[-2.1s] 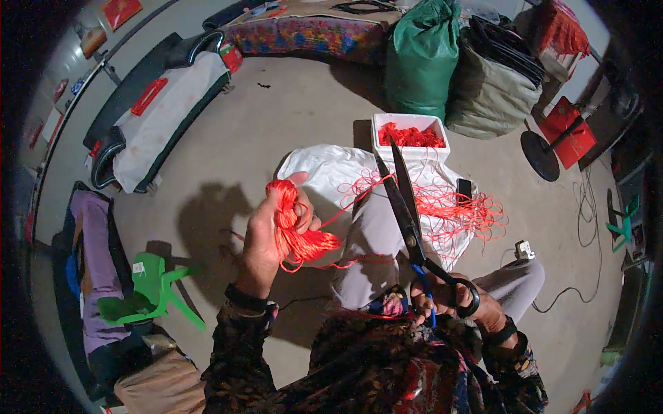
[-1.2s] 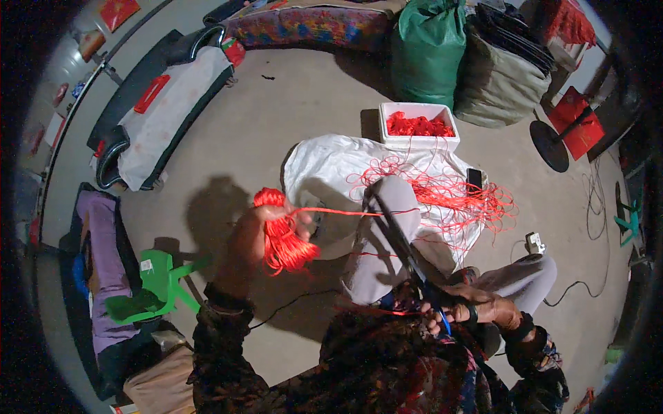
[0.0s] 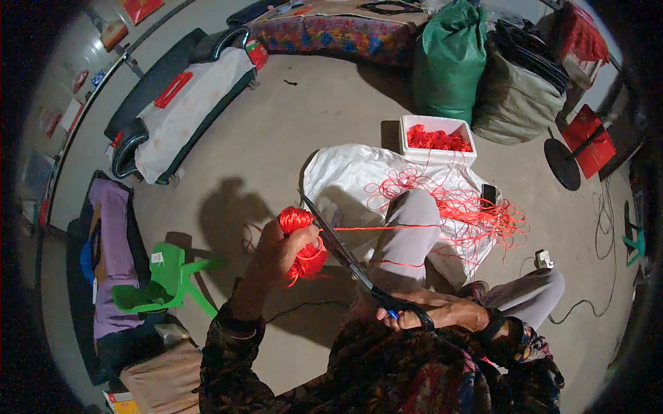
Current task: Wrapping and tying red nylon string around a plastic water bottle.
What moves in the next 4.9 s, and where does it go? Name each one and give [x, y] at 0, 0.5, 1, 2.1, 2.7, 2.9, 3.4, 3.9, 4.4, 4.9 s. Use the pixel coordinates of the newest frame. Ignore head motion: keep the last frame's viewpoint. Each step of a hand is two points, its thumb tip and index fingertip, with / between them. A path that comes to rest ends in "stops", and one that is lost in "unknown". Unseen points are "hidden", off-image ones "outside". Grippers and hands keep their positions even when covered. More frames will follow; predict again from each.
large black scissors: [358, 271] [344, 276] [332, 283] [533, 240] [566, 252] [591, 232] [575, 212] [579, 212] [619, 231] [594, 267]
coiled bundle of red string: [302, 244] [291, 256] [287, 264] [386, 221] [475, 167] [507, 233] [521, 239] [501, 223] [408, 181] [381, 178]
long loose red nylon string: [460, 211] [460, 211] [460, 211] [460, 211] [460, 211] [460, 211] [474, 211] [478, 216] [469, 211] [462, 205]
left hand: [313, 230]/[315, 236] [297, 242]/[300, 243] [290, 249]/[293, 252] [397, 228]/[393, 219] [495, 181]/[484, 179] [515, 248]/[519, 228] [542, 253]/[548, 242] [520, 233]/[515, 228] [421, 172]/[415, 176] [392, 158]/[384, 161]
right hand: [401, 323]/[384, 315] [376, 323]/[371, 322] [362, 330]/[362, 331] [515, 281]/[516, 280] [539, 286]/[539, 283] [552, 266]/[555, 251] [547, 258]/[546, 245] [557, 257]/[560, 248] [602, 253]/[603, 252] [581, 283]/[580, 284]

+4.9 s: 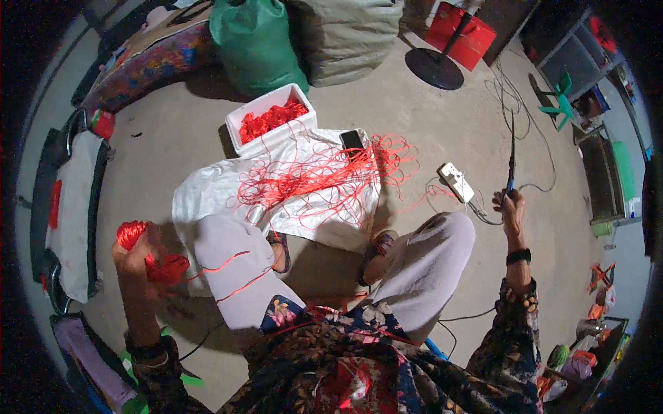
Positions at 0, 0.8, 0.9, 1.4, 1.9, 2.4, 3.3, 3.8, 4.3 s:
large black scissors: [512, 166] [427, 161] [418, 159] [420, 156] [406, 157] [481, 162] [475, 284] [469, 292] [471, 291]
coiled bundle of red string: [151, 254] [203, 198] [199, 176] [226, 172] [235, 129] hidden hidden hidden hidden
long loose red nylon string: [321, 178] [321, 178] [321, 178] [321, 178] [321, 178] [321, 178] [321, 178] [321, 178] [250, 277]
left hand: [149, 229]/[149, 234] [188, 166]/[199, 159] [182, 151]/[194, 141] [229, 152]/[231, 154] [215, 133]/[210, 139] [209, 220]/[213, 220] [191, 221]/[177, 217] [201, 225]/[183, 220] [253, 281]/[252, 270]
right hand: [502, 190]/[502, 190] [421, 208]/[423, 202] [413, 204]/[415, 198] [416, 201]/[418, 204] [407, 202]/[408, 201] [466, 208]/[462, 208] [462, 288]/[459, 294] [454, 294]/[452, 298] [451, 298]/[452, 300]

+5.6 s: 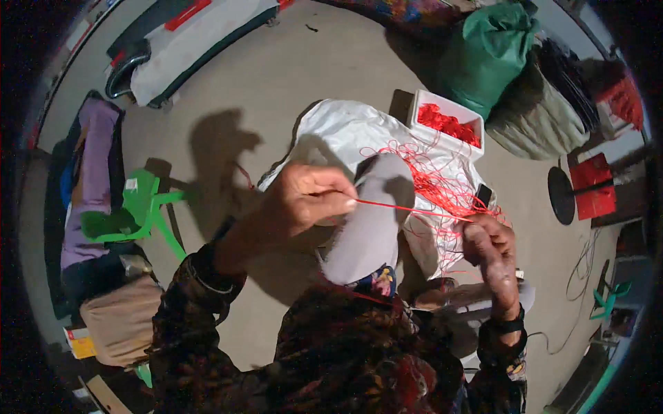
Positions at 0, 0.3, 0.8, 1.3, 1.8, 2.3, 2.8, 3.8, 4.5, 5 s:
white and blue plastic-wrapped pack: hidden [308, 170] [308, 170] [308, 170] [314, 172] [312, 183] [303, 178] [384, 297] [415, 215] [475, 281]
long loose red nylon string: [409, 209] [401, 220] [387, 233] [383, 271] [421, 202] [434, 205] [386, 231] [389, 292] [397, 244] [379, 220]
left hand: [350, 206]/[350, 205] [303, 200]/[304, 202] [296, 198]/[296, 202] [298, 194]/[297, 194] [319, 188]/[310, 178] [315, 187]/[303, 178] [287, 181]/[302, 172] [342, 329]/[365, 308] [404, 261]/[402, 211] [413, 344]/[434, 281]
right hand: [471, 228]/[458, 232] [480, 234]/[470, 241] [450, 207]/[453, 193] [391, 249]/[381, 240] [379, 264]/[369, 251] [369, 263]/[360, 251] [418, 205]/[412, 215] [427, 325]/[445, 327] [469, 337]/[467, 317] [484, 273]/[467, 266]

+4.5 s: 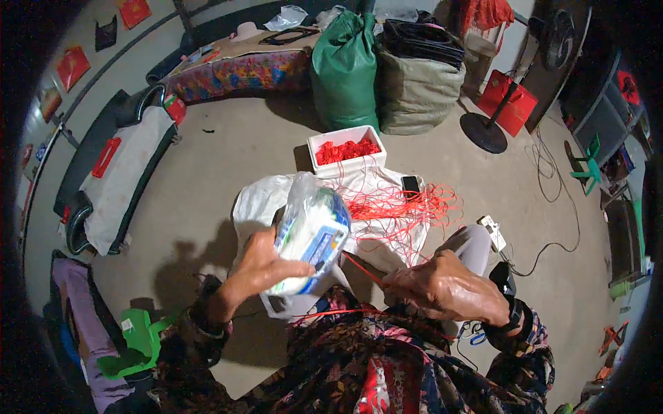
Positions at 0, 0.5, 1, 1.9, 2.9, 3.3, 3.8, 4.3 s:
white and blue plastic-wrapped pack: [309, 238] [342, 255] [350, 281] [325, 246] [274, 234] [285, 233] [308, 250] [335, 268]
long loose red nylon string: [365, 270] [334, 268] [349, 277] [315, 250] [281, 227] [309, 233] [325, 252] [352, 274]
left hand: [310, 271]/[301, 241] [322, 316]/[309, 269] [319, 319]/[324, 272] [289, 286]/[288, 257] [270, 265]/[263, 233] [269, 279]/[272, 232] [290, 297]/[292, 251] [312, 309]/[311, 266]
right hand: [410, 297]/[395, 283] [371, 245]/[361, 248] [346, 216]/[347, 223] [350, 261]/[337, 257] [337, 292]/[331, 286] [345, 282]/[335, 275] [348, 245]/[341, 246] [344, 233]/[339, 221]

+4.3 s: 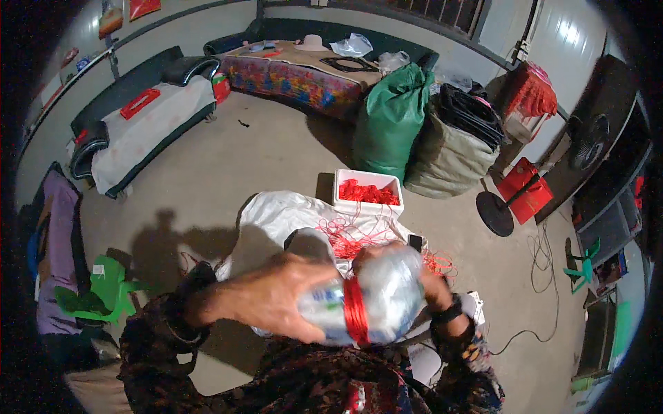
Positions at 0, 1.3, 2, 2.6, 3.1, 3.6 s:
white and blue plastic-wrapped pack: [357, 302] [327, 255] [324, 253] [347, 270] [371, 328] [367, 300]
long loose red nylon string: [355, 309] [327, 258] [330, 253] [346, 272] [369, 332] [381, 300]
left hand: [321, 331]/[332, 294] [310, 291]/[318, 248] [313, 286]/[320, 251] [331, 302]/[341, 264] [335, 348]/[351, 316] [347, 324]/[354, 290]
right hand: [361, 273]/[356, 261] [353, 300]/[346, 296] [357, 326]/[351, 322] [368, 311]/[361, 313] [390, 286]/[384, 290] [406, 313]/[398, 311]

